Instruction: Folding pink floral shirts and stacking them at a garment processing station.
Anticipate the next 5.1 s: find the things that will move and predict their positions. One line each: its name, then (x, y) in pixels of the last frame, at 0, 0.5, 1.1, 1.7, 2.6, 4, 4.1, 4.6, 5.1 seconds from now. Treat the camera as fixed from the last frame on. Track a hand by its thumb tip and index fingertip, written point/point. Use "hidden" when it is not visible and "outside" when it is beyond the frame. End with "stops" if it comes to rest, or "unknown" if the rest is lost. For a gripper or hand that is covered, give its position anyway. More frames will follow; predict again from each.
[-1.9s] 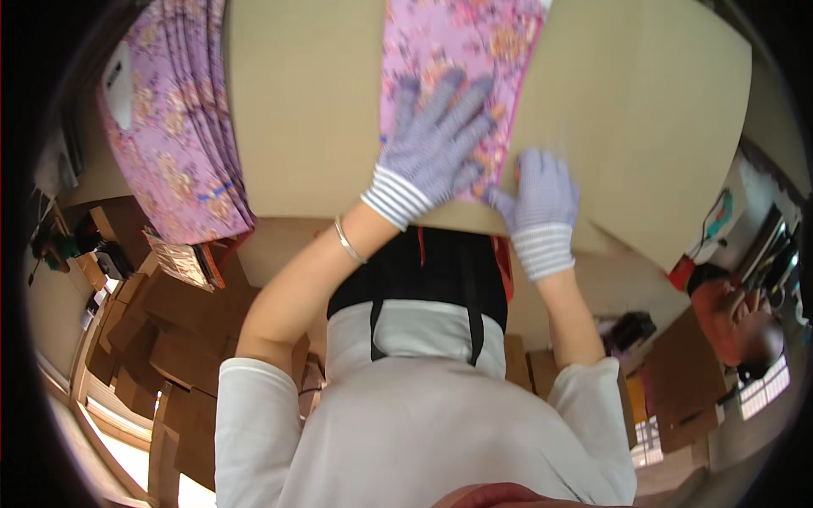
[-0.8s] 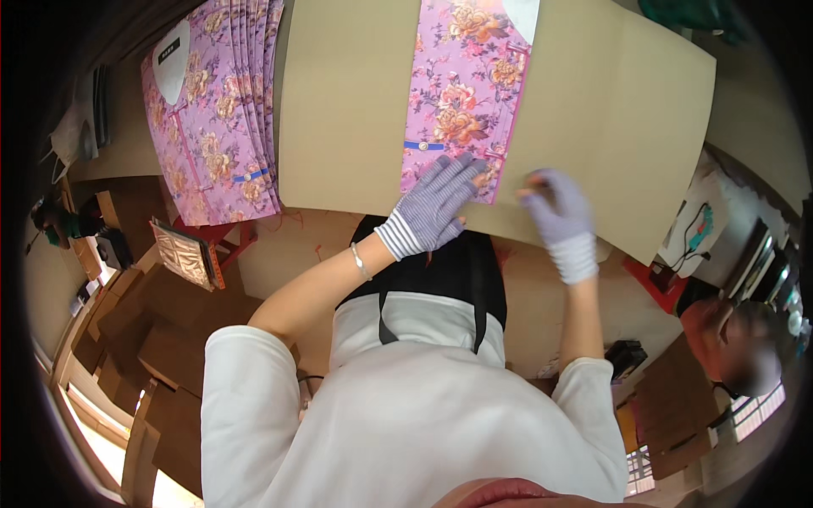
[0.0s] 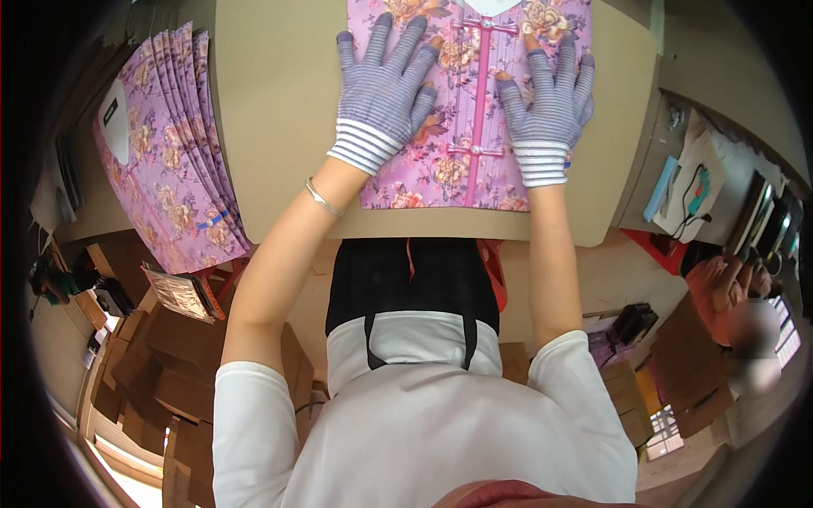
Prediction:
pink floral paper shirt: (480, 76) (469, 93) (469, 74) (472, 48) (472, 49) (455, 65) (457, 63) (458, 65) (467, 85)
left hand: (426, 83)/(433, 44) (445, 109)/(464, 70) (437, 114)/(463, 79) (435, 118)/(456, 77) (431, 123)/(448, 84) (444, 96)/(446, 60) (444, 95)/(446, 60) (430, 97)/(441, 58) (418, 88)/(437, 49)
right hand: (502, 76)/(529, 40) (493, 84)/(524, 51) (486, 77)/(510, 42) (478, 53)/(507, 17) (479, 58)/(506, 26) (473, 85)/(492, 53) (472, 82)/(493, 46) (496, 172)/(486, 135) (497, 45)/outside

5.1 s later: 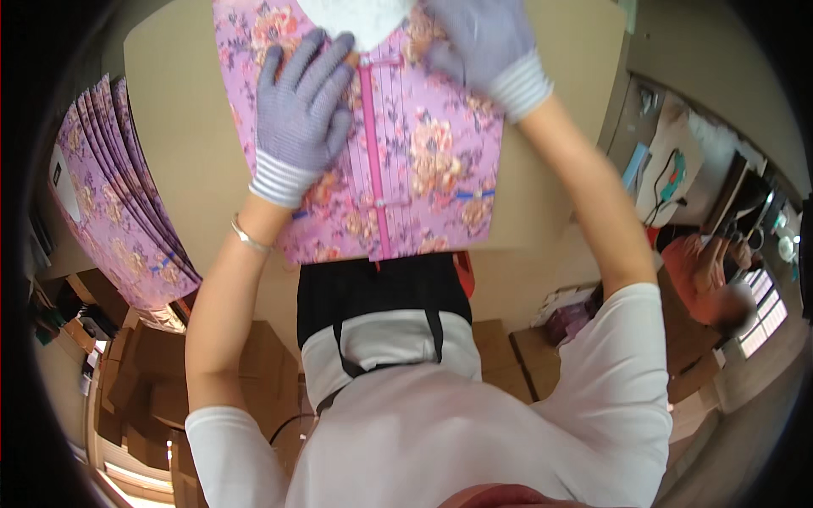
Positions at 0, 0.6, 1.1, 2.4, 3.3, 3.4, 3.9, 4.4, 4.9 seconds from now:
pink floral paper shirt: (368, 108) (289, 148) (134, 175) (101, 218) stops
pink floral paper shirt: hidden (525, 108) (359, 91) (344, 130) (378, 126) (359, 133) (361, 104) (364, 107) (349, 128)
left hand: (335, 103)/(350, 58) (233, 218)/(209, 199) (109, 245)/(95, 242) (336, 156)/(319, 108) (200, 107)/(223, 75) (186, 118)/(197, 84) (310, 81)/(292, 36) (333, 87)/(331, 42) (328, 99)/(331, 55)
right hand: (419, 43)/outside (462, 147)/(456, 132) (563, 144)/(582, 127) (368, 149)/(375, 106) (597, 134)/(575, 104) (587, 146)/(567, 108) (395, 69)/(423, 32) (384, 84)/(407, 42) (363, 103)/(387, 44)

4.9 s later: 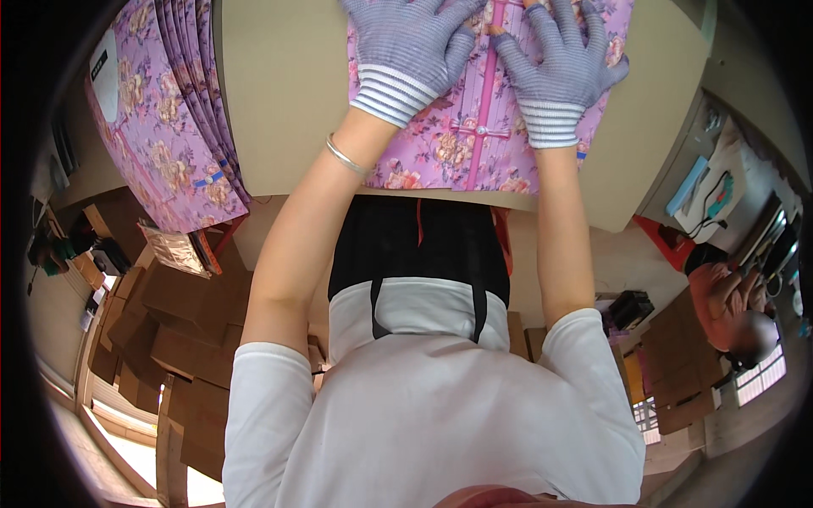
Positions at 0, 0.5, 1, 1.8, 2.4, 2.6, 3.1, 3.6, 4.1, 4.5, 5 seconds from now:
pink floral paper shirt: (485, 63) (481, 72) (480, 73) (485, 78) (486, 61) (500, 56) (481, 41) (482, 35) (495, 23) (488, 32) (478, 44)
left hand: (463, 33)/outside (461, 27)/outside (478, 35)/outside (488, 28)/outside (472, 45)/(464, 3) (498, 34)/outside (459, 31)/outside (463, 31)/outside (465, 15)/outside unknown
right hand: (502, 45)/(531, 2) (498, 78)/(536, 44) (499, 79)/(541, 49) (507, 81)/(546, 49) (514, 128)/(512, 85) unknown

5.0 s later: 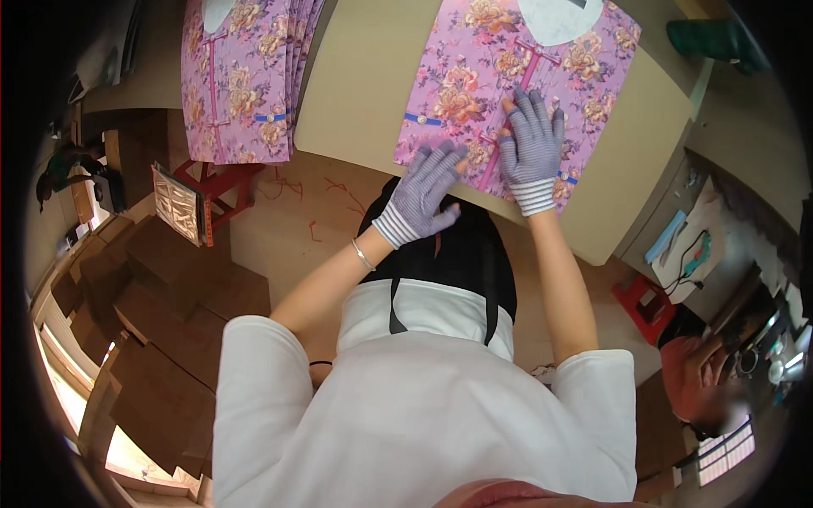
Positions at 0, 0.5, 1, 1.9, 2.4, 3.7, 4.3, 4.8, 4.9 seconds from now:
pink floral paper shirt: (514, 83) (525, 95) (499, 94) (541, 120) (541, 123) (543, 118) (545, 103) (549, 101) (547, 95)
left hand: (463, 213)/(474, 165) (431, 159)/(435, 119) (375, 138)/(379, 130) (412, 154)/(430, 156) (470, 36)/(478, 50) (434, 125)/(460, 130) outside outside (433, 46)/(438, 26)
right hand: (506, 129)/(509, 99) (568, 173)/(562, 153) (472, 170)/(466, 139) (506, 142)/(527, 146) (508, 145)/(527, 150) (510, 166)/(528, 169) (526, 188)/(536, 200) (568, 165)/(558, 158) (560, 141)/(551, 131)

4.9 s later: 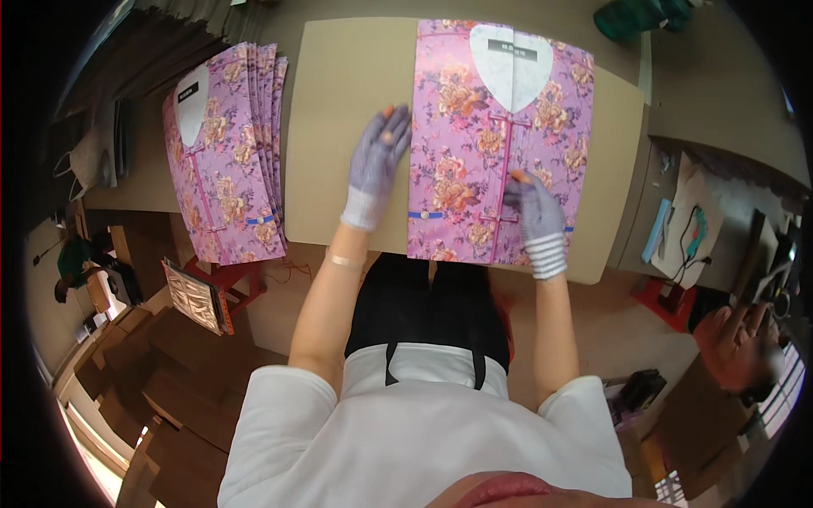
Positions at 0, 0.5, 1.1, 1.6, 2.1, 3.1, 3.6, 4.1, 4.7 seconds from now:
pink floral paper shirt: (502, 142) (483, 149) (495, 147) (498, 152) (500, 145) (500, 147) (498, 144) (481, 181) (496, 177)
left hand: (385, 132)/(388, 106) (369, 158)/(363, 118) (395, 153)/(393, 125) (491, 163)/(465, 139) (400, 103)/(428, 111) (404, 51)/(424, 62) (399, 253)/(414, 258) (383, 196)/(380, 162) (451, 210)/(450, 208)
right hand: (524, 183)/(515, 175) (456, 210)/(458, 201) (518, 167)/(529, 141) (485, 106)/(509, 95) (495, 117)/(506, 94) (503, 119)/(512, 94) (502, 110)/(513, 91) (428, 232)/(409, 206) (505, 218)/(496, 186)

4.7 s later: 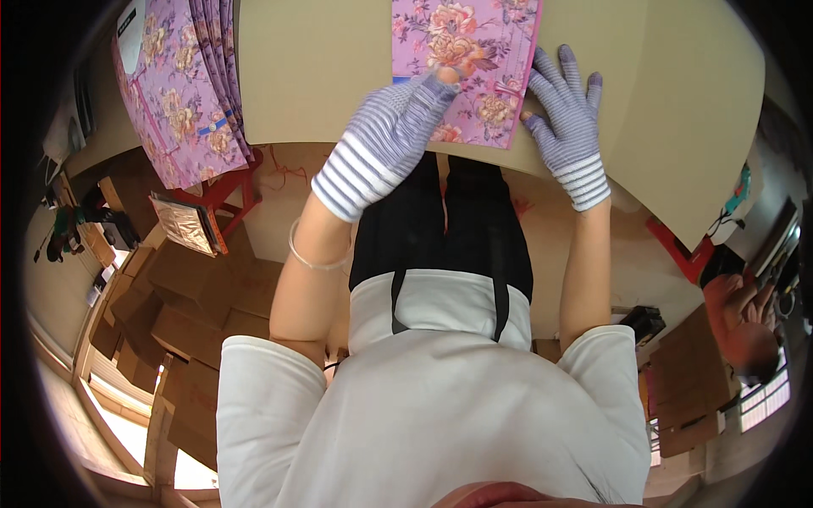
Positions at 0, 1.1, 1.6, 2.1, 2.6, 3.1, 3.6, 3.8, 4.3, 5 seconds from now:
pink floral paper shirt: (521, 51) (540, 34) (547, 8) outside (187, 80) (184, 62) (183, 65) (162, 77) (149, 73) (149, 73)
pink floral paper shirt: hidden hidden hidden outside outside outside (484, 8) (491, 13) (518, 30) (527, 49)
left hand: (453, 84)/(454, 85) (485, 56)/(495, 21) (488, 74)/(522, 40) (441, 35)/outside (170, 167)/(149, 151) (171, 89)/(140, 78) (187, 79)/(171, 53) (166, 93)/(150, 67) (348, 56)/(339, 23) (257, 54)/(245, 21)
right hand: (529, 107)/(520, 65) (529, 39)/(567, 9) (553, 28)/outside outside (312, 98)/(313, 57) (701, 150)/(715, 149) (675, 130)/(687, 125) (668, 116)/(679, 113) (707, 164)/(721, 159) (738, 204)/(750, 167)

